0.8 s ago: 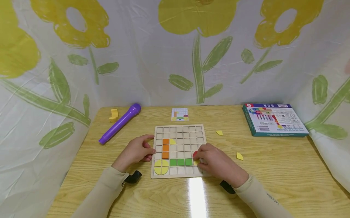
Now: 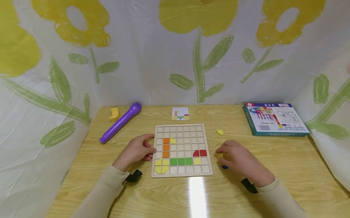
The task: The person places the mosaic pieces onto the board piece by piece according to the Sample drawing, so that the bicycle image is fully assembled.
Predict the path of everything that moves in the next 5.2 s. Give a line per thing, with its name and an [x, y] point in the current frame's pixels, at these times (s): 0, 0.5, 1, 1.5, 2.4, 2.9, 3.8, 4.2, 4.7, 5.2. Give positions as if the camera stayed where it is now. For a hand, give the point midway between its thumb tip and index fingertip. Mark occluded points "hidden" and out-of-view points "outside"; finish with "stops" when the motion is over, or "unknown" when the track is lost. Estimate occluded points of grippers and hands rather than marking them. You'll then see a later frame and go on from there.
yellow quarter-circle mosaic piece: [240, 155] [240, 155] [239, 155] [221, 153] [204, 160] stops
yellow quarter-circle mosaic piece: [220, 131] [220, 131] [220, 131] [220, 131] [220, 131] [220, 131] [220, 131] [220, 131] [220, 132] [216, 139]
right hand: [212, 156] [231, 156] [231, 154] [216, 152] [197, 160] [197, 160] [213, 139] [216, 132] [215, 132] [212, 139]

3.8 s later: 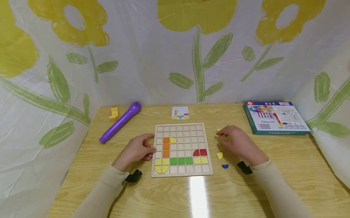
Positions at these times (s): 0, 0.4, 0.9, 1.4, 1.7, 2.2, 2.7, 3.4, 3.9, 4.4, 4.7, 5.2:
yellow quarter-circle mosaic piece: [219, 130] [220, 131] [220, 131] [216, 139] [207, 152] [200, 164] [197, 167] stops
right hand: [213, 138] [216, 131] [216, 131] [212, 139] [203, 153] [196, 164] [194, 167] [195, 167] [195, 167] [202, 159] [215, 155] [213, 155]

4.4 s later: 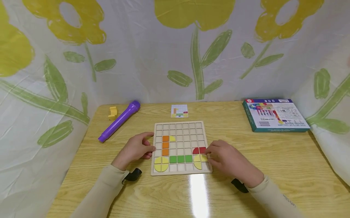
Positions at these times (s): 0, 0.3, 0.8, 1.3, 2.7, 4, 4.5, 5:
yellow quarter-circle mosaic piece: [219, 153] [219, 153] [219, 153] [216, 155] [205, 165] stops
right hand: [202, 157] [214, 153] [213, 153] [210, 155] [200, 165] [204, 161] [218, 163] [217, 164]

